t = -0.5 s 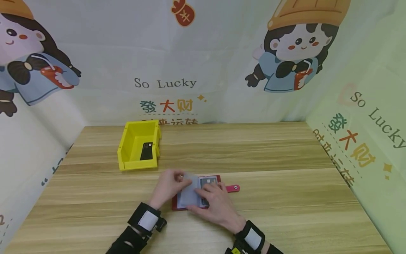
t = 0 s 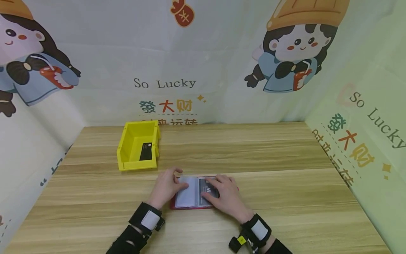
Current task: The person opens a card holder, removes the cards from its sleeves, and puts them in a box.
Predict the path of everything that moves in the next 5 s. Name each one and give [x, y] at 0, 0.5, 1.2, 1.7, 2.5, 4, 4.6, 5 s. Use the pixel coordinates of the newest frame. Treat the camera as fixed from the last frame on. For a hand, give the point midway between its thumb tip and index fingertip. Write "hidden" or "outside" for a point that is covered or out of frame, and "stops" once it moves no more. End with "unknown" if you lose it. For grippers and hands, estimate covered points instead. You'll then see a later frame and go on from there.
left hand: [182, 175] [187, 179] [194, 182] [194, 183] [195, 182] [195, 184] [192, 184] [189, 183]

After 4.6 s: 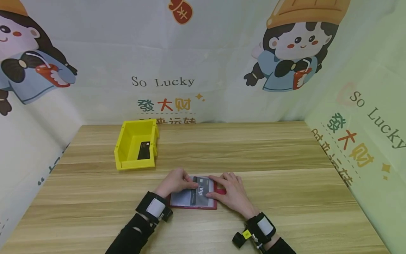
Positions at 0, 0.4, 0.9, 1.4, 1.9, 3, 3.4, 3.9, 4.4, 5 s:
black VIP card: [200, 191] [198, 191] [194, 190] [186, 186] [177, 178] [149, 151] [142, 142] [142, 143] [144, 147] [145, 148]
left hand: [190, 183] [188, 183] [186, 180] [180, 176] [171, 167] [143, 144] [137, 140] [136, 141] [140, 144] [143, 146]

